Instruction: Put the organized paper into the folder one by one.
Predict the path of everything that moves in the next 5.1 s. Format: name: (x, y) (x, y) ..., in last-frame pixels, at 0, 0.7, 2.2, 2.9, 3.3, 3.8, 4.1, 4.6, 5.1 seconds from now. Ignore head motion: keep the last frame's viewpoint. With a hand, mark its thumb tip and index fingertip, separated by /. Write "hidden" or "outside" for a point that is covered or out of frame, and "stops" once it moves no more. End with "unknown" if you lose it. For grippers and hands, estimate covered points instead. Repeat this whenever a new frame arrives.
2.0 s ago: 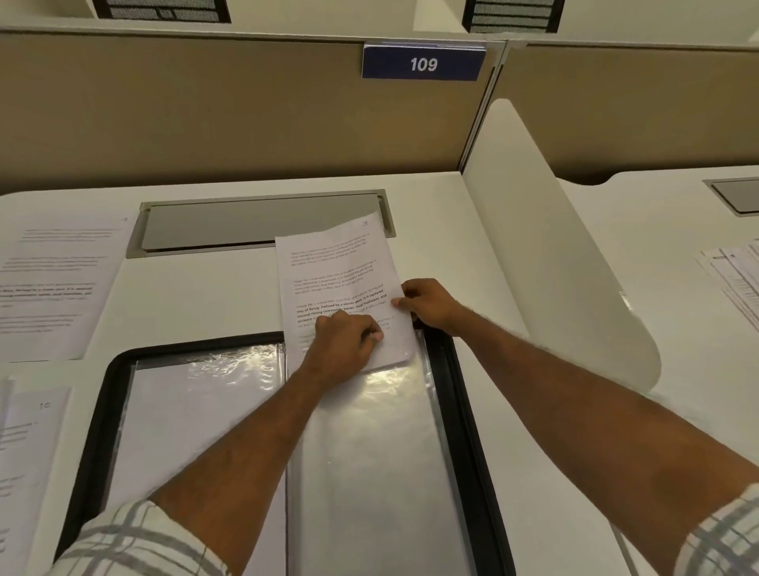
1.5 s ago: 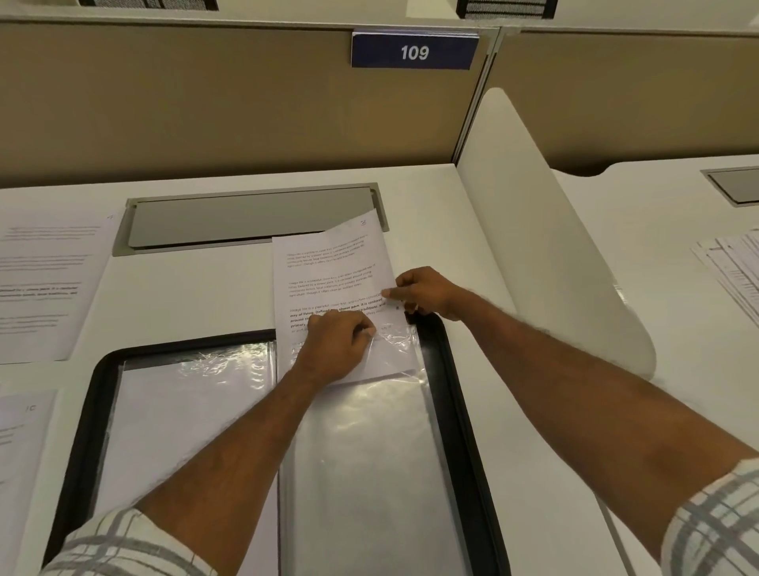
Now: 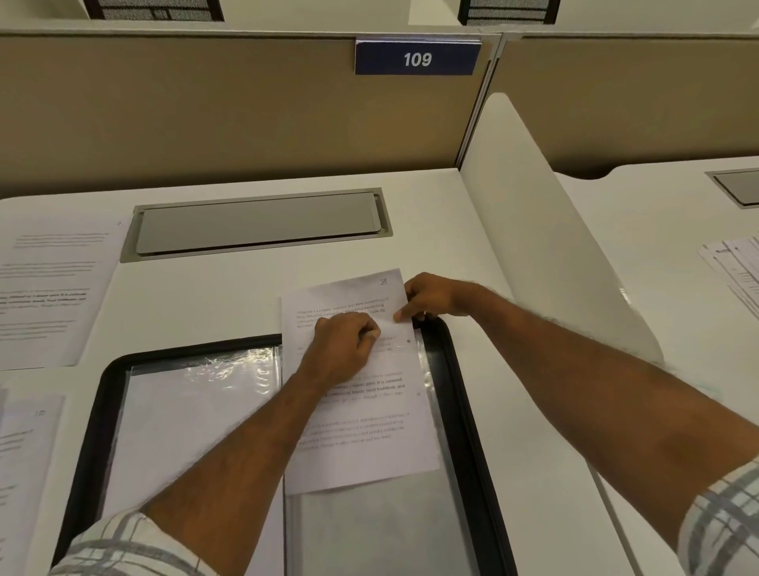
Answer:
printed paper sheet numbered 3: (358, 380) (363, 423) (372, 458) (364, 455) (301, 467) (205, 496) (202, 487) (213, 481) (213, 481)
clear plastic folder sleeve: (370, 457) (369, 456) (375, 468) (368, 462) (302, 474) (208, 506) (204, 495) (216, 485) (216, 485)
left hand: (376, 326)/(377, 330) (376, 326)/(378, 332) (376, 467)/(371, 451) (379, 478)/(384, 482) (240, 499)/(246, 486) outside/(92, 564) outside outside/(116, 561) outside/(91, 546)
right hand: (397, 317)/(397, 314) (385, 313)/(385, 312) (430, 428)/(424, 433) (413, 495)/(401, 478) (310, 545)/(332, 464) outside/(222, 511) outside/(220, 494) outside/(197, 508) outside/(174, 493)

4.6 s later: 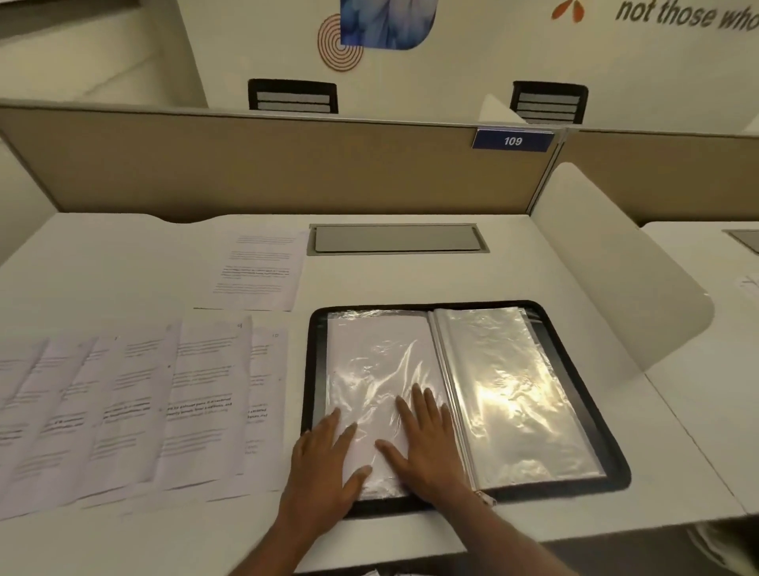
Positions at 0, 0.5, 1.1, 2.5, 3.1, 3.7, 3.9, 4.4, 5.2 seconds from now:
printed paper sheet numbered 4: (255, 270) (255, 270) (255, 270) (259, 268) (302, 280) (356, 362) (377, 381) (420, 407) (470, 390)
left hand: (371, 465)/(354, 416) (351, 447)/(336, 406) (243, 406)/(222, 380) (226, 300)/(225, 283) (220, 312)/(219, 299) (305, 380)/(311, 378) (337, 411)/(339, 394) (389, 442)/(385, 413) (436, 415)/(434, 390)
right hand: (379, 439)/(400, 393) (365, 422)/(387, 380) (276, 397)/(301, 357) (279, 292)/(294, 287) (323, 320)/(327, 314) (391, 421)/(396, 414) (421, 440)/(425, 430) (479, 455)/(482, 447) (513, 403)/(507, 397)

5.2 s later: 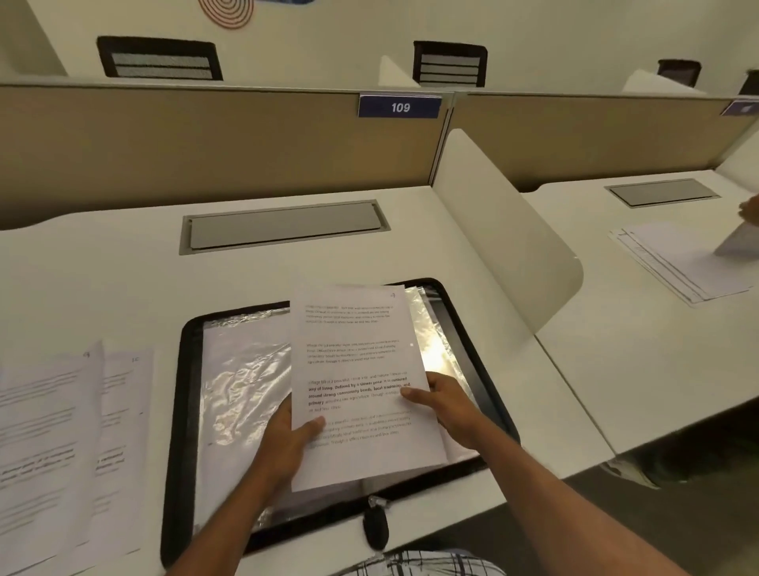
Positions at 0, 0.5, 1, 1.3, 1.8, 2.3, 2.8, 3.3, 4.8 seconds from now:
printed paper sheet numbered 4: (362, 384) (396, 320) (411, 227) (416, 205) (391, 191) (369, 227) (382, 244) (375, 259) (370, 285)
clear plastic folder sleeve: (439, 356) (439, 356) (439, 356) (439, 356) (403, 385) (405, 386) (406, 389) (407, 386) (401, 385)
left hand: (323, 420)/(319, 393) (339, 353)/(335, 341) (365, 334)/(345, 309) (361, 329)/(359, 305) (364, 315)/(365, 312) (369, 311)/(365, 302) (338, 305)/(346, 295) (335, 298)/(345, 287) (368, 290)/(370, 295)
right hand: (402, 392)/(398, 385) (436, 342)/(427, 330) (431, 269)/(429, 258) (422, 251)/(425, 243) (396, 242)/(400, 233) (394, 267)/(392, 256) (405, 274)/(399, 263) (406, 281)/(396, 271) (402, 262)/(409, 269)

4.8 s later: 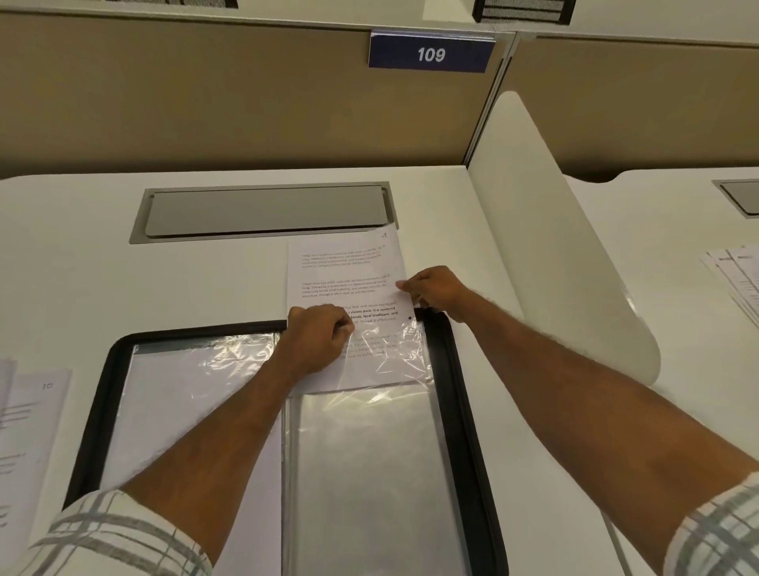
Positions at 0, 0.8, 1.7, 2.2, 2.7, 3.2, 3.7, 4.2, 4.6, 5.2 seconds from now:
printed paper sheet numbered 4: (353, 311) (357, 341) (358, 367) (360, 397) (367, 437) (368, 445) (367, 444) (361, 453) (339, 466) (315, 480)
clear plastic folder sleeve: (371, 451) (370, 451) (370, 448) (370, 447) (370, 449) (370, 450) (370, 456) (363, 467) (340, 480) (313, 497)
left hand: (345, 323)/(348, 330) (344, 322)/(349, 329) (348, 324)/(352, 330) (348, 323)/(352, 330) (348, 321)/(352, 327) (345, 324)/(349, 322) (335, 389)/(336, 367) (361, 431)/(361, 426) (363, 441)/(359, 436) (220, 478)/(227, 459)
right hand: (399, 286)/(409, 295) (409, 314)/(414, 313) (402, 290)/(401, 283) (390, 297)/(385, 295) (385, 324)/(381, 324) (394, 302)/(391, 307) (423, 329)/(426, 321) (429, 389)/(410, 418) (368, 444)/(357, 442) (290, 505)/(291, 483)

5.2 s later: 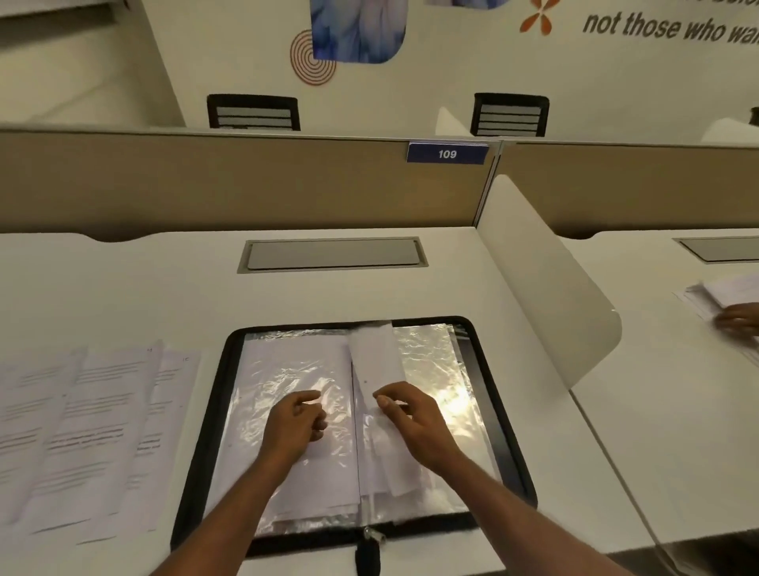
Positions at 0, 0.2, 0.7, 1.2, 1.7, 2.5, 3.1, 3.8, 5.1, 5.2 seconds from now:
printed paper sheet numbered 4: (385, 410) (394, 405) (391, 412) (396, 414) (324, 413) (296, 422) (311, 417) stops
clear plastic folder sleeve: (385, 418) (394, 414) (394, 421) (398, 422) (324, 421) (297, 427) (313, 420) stops
left hand: (317, 410)/(321, 398) (337, 428)/(331, 420) (397, 427)/(373, 410) (413, 413)/(394, 404) (295, 411)/(282, 395) (210, 437)/(208, 405) (90, 461)/(60, 416) outside outside outside
right hand: (380, 395)/(373, 400) (373, 407)/(370, 405) (405, 396)/(406, 383) (421, 411)/(422, 403) (346, 429)/(360, 389) (257, 449)/(292, 400) (126, 433)/(164, 382) outside outside outside

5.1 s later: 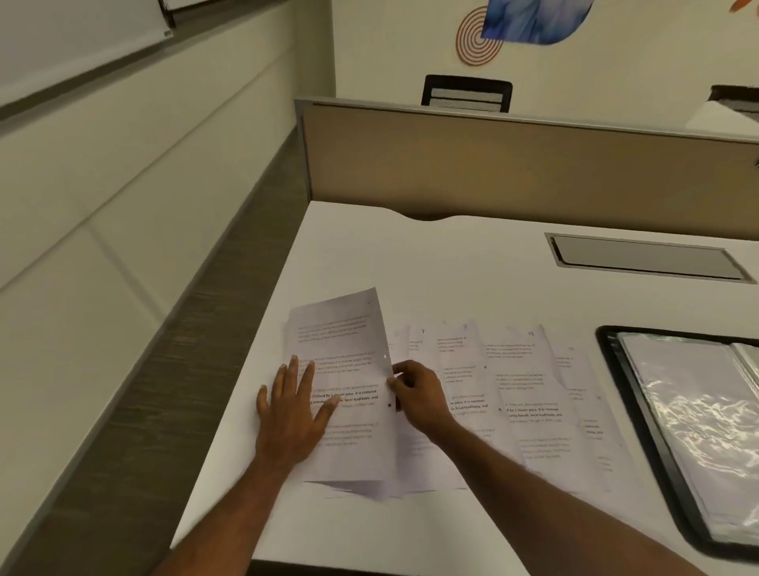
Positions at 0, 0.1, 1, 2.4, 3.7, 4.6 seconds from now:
printed paper sheet numbered 5: (340, 390) (361, 391) (599, 434) outside outside outside
left hand: (335, 395)/(311, 365) (345, 389)/(319, 358) (545, 402)/(552, 409) (730, 395)/(735, 399) outside outside
right hand: (392, 378)/(388, 376) (417, 376)/(410, 376) (672, 440)/(665, 444) outside outside outside

